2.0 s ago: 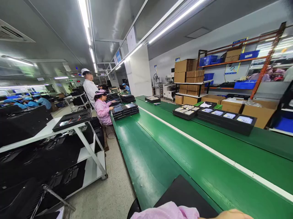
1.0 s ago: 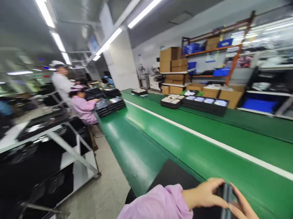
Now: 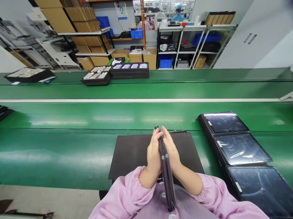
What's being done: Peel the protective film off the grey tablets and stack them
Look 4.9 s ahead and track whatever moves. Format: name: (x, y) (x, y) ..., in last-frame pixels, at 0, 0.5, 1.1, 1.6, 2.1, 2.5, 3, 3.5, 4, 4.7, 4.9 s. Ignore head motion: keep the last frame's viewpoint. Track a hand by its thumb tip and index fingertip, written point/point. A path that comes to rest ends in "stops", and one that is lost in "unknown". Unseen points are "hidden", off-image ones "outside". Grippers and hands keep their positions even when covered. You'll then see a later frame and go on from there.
grey tablet in clear film: (167, 167) (167, 163) (168, 153) (167, 147) (164, 137) (172, 156) (180, 168) (182, 180) (180, 183) (179, 182) (178, 180)
grey tablet in clear film: (164, 167) (164, 163) (165, 153) (164, 147) (162, 137) (168, 155) (175, 167) (177, 179) (175, 182) (175, 181) (175, 180)
left hand: (155, 138)/(163, 133) (157, 129)/(164, 133) (156, 119)/(162, 124) (155, 116)/(161, 121) (156, 138)/(155, 124) (160, 143)/(161, 122) (167, 156)/(164, 129) (162, 129)/(165, 123) (161, 133)/(166, 130) (161, 133)/(165, 132) (162, 141)/(161, 133)
right hand: (164, 138)/(161, 128) (162, 131)/(160, 124) (161, 123)/(159, 120) (160, 120)/(158, 116) (166, 135)/(163, 121) (169, 137)/(165, 121) (176, 147)/(168, 127) (172, 130)/(165, 126) (169, 134)/(162, 135) (168, 134)/(161, 138) (170, 137)/(163, 136)

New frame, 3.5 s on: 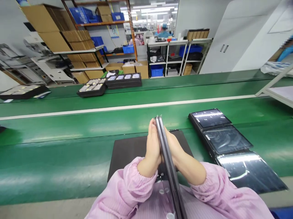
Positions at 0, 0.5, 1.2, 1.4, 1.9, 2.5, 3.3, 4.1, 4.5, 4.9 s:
grey tablet in clear film: (171, 165) (170, 169) (170, 169) (169, 168) (170, 169) (169, 164) (170, 175) (173, 153) (178, 149) (180, 154)
grey tablet in clear film: (167, 165) (166, 169) (167, 169) (166, 168) (166, 169) (165, 164) (167, 176) (167, 155) (170, 150) (169, 153)
left hand: (152, 125)/(154, 120) (152, 129)/(157, 127) (152, 130)/(157, 129) (153, 136)/(153, 131) (159, 156)/(153, 139) (154, 128)/(157, 123) (157, 137)/(161, 137) (160, 127)/(154, 120) (169, 171)/(165, 139) (165, 166)/(163, 149)
right hand: (160, 125)/(155, 123) (159, 129)/(153, 131) (158, 130)/(153, 134) (160, 132)/(155, 133) (169, 144)/(159, 134) (167, 125)/(157, 122) (164, 131)/(157, 133) unknown

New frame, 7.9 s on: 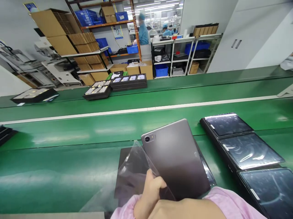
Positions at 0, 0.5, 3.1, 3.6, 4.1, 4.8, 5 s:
grey tablet in clear film: (174, 161) (157, 161) (150, 163) stops
foam tray with three tablets: (250, 151) (250, 151) outside outside stops
foam tray with two tablets: hidden hidden (246, 146) (249, 155) (246, 157) (245, 156) (249, 159)
left hand: (162, 183)/(161, 171) (156, 177)/(155, 172) (264, 124)/(259, 122) (226, 151)/(215, 147) (242, 171)/(234, 170) (222, 151)/(220, 153) (223, 152)/(221, 153)
right hand: (152, 198)/outside (174, 170)/(185, 178) outside (263, 143)/(261, 141) (262, 154)/(265, 158) (257, 143)/(256, 145) (260, 149)/(259, 153)

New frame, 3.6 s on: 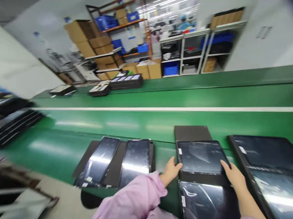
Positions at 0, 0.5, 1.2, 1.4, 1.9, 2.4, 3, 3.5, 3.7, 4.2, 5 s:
grey tablet in clear film: (136, 162) (136, 162) (136, 162) (136, 162) (136, 162) (139, 158) (190, 131) (192, 136) stops
grey tablet in clear film: (98, 161) (98, 161) (98, 161) (98, 161) (98, 161) (98, 161) (98, 161) (98, 161) (97, 163) (95, 163) (137, 111)
black foam tray: (117, 163) (117, 163) (117, 163) (117, 163) (117, 163) (117, 163) (117, 163) (117, 163) (123, 170) (122, 168) (150, 114)
foam tray with two tablets: (204, 176) (203, 178) (203, 176) (205, 181) (196, 167) stops
left hand: (180, 165)/(175, 159) (186, 190)/(182, 187) (179, 165)/(178, 166) (179, 166)/(179, 166) (137, 192)/(135, 202) unknown
right hand: (231, 167)/(232, 164) (229, 179)/(234, 185) (225, 166)/(227, 168) (225, 173)/(226, 177) (157, 143)/(157, 140) (159, 141)/(160, 142) (206, 134)/(212, 138) (177, 154)/(180, 154) (154, 177)/(158, 178) (151, 173)/(158, 177) (166, 114)/(171, 115)

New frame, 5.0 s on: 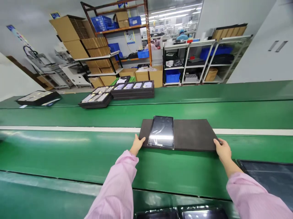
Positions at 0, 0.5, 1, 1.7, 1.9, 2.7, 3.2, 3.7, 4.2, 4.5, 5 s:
grey tablet in clear film: (157, 215) (157, 215) outside outside stops
grey tablet in clear film: (204, 214) (204, 214) outside outside stops
right hand: (213, 139)/(216, 139) (237, 218)/(239, 205) outside outside outside outside outside outside (189, 197)/(186, 195) outside outside

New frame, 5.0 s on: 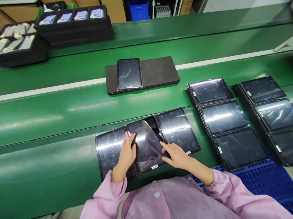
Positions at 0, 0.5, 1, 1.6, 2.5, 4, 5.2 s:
grey tablet in clear film: (114, 154) (114, 154) (114, 154) (114, 154) (114, 154) (116, 159) (146, 149)
grey tablet in clear film: (146, 144) (146, 144) (146, 144) (146, 144) (146, 144) (146, 144) (148, 150)
grey tablet in clear film: (179, 132) (179, 132) (179, 132) (179, 132) (179, 132) (179, 136) (147, 148)
clear protective film: (146, 146) (143, 129) (147, 143) (146, 144) (146, 144) (146, 144) hidden
left hand: (132, 145)/(129, 131) (135, 140)/(136, 134) (154, 148)/(154, 142) (175, 164)/(175, 152) (165, 137)/(159, 125) (105, 163)/(104, 167) (134, 152)/(130, 146)
right hand: (165, 156)/(157, 145) (156, 125)/(153, 122) (168, 165)/(161, 163) (178, 109)/(175, 107) (194, 140)/(186, 131) (185, 129)/(191, 131) (148, 139)/(151, 137)

